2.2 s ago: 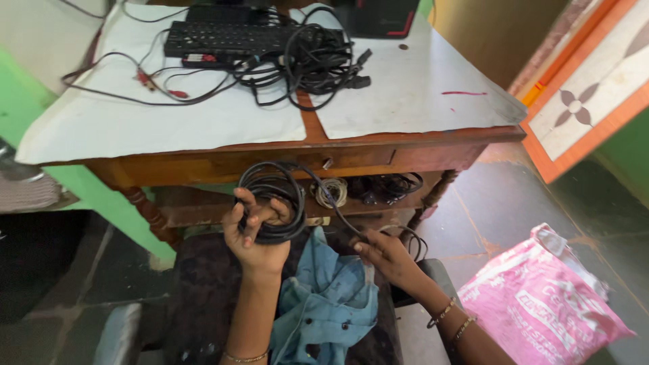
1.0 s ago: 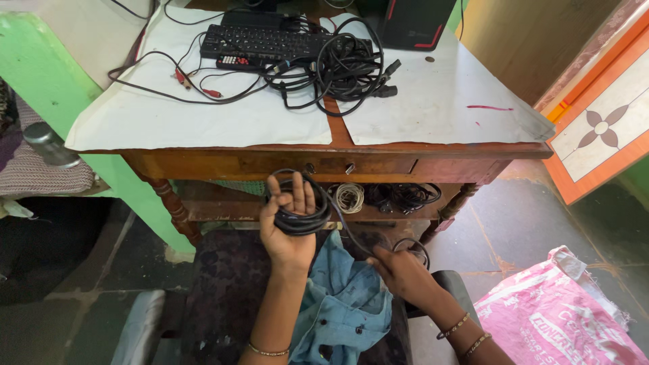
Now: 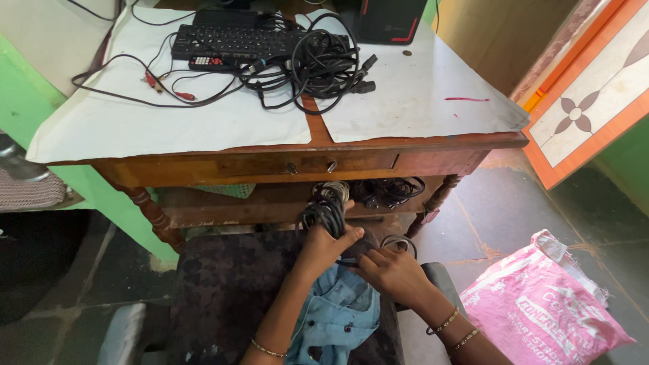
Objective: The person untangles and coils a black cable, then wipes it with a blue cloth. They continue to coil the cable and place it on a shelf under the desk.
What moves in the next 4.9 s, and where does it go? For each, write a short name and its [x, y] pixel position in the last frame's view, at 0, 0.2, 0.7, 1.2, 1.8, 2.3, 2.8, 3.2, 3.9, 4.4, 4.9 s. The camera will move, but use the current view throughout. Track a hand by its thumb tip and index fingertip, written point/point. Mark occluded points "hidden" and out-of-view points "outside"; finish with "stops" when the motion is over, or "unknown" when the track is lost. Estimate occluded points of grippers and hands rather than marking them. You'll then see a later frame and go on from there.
coiled black cable: [324, 213] [332, 219] [347, 239] [348, 247] [342, 228] [303, 209] [328, 213] [321, 207] [324, 206] [354, 209] [366, 188]
left hand: [360, 234]/[351, 207] [368, 244]/[356, 224] [383, 278]/[356, 263] [369, 263]/[351, 285] [299, 201]/[314, 223] [256, 198]/[273, 203] [278, 198]/[305, 212] [273, 196]/[305, 209] [284, 197]/[319, 209] [323, 200]/[358, 210] [352, 174]/[375, 184]
right hand: [354, 271]/[369, 268] [357, 274]/[373, 265] [372, 271]/[385, 254] [378, 242]/[387, 234] [364, 241]/[366, 222] [357, 244]/[353, 231] [408, 230]/[401, 206] [402, 221]/[399, 201] [455, 206]/[455, 197] [558, 139]/[565, 113] [588, 41]/outside

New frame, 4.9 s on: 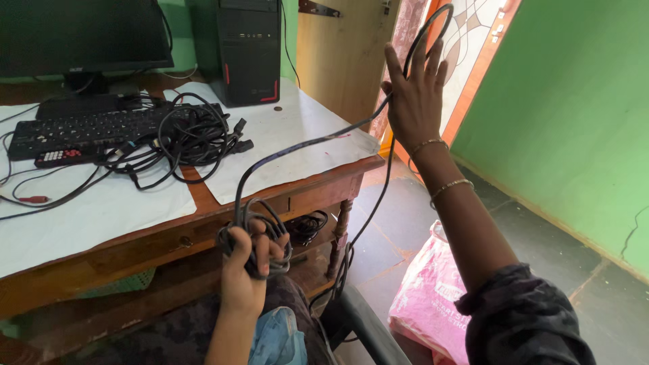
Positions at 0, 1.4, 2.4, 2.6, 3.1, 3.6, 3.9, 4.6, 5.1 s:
coiled black cable: [258, 237] [360, 218] [362, 254] [362, 257] [358, 257] [334, 247] [328, 242] [318, 234] [338, 236]
left hand: [237, 230]/[265, 231] [382, 206]/[382, 217] [362, 226]/[371, 240] [363, 229]/[371, 244] [354, 229]/[362, 241] [312, 222]/[324, 233] [301, 219]/[314, 227] [273, 218]/[286, 225] [289, 216]/[302, 224]
right hand: [388, 81]/[389, 45] [530, 74]/[523, 76] [451, 221]/[444, 219] [456, 223]/[459, 231] [465, 241]/[465, 254] [529, 255]/[524, 246] [555, 245]/[556, 238] [614, 239]/[632, 248] [614, 209]/[608, 231]

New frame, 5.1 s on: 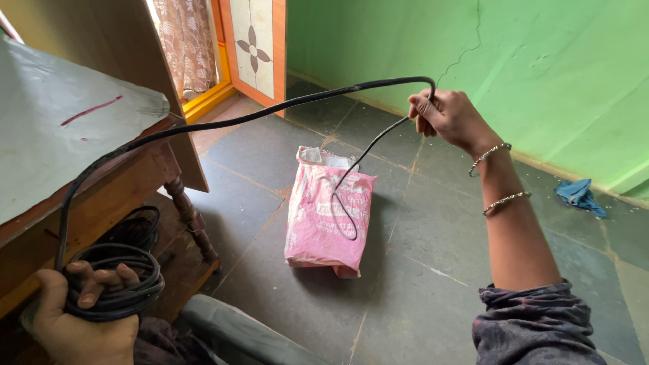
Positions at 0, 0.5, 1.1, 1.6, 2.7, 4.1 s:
coiled black cable: [114, 281] [118, 284] [134, 281] [171, 289] outside outside
left hand: [36, 279]/[73, 275] [46, 282]/[81, 276] [65, 272]/[100, 272] [111, 268]/[151, 266] outside [76, 336]/[101, 344]
right hand: [412, 98]/[415, 121] [389, 117]/[383, 120] [382, 136]/[377, 146] [330, 164]/[340, 167] [153, 312]/[129, 292] [98, 319]/[99, 305]

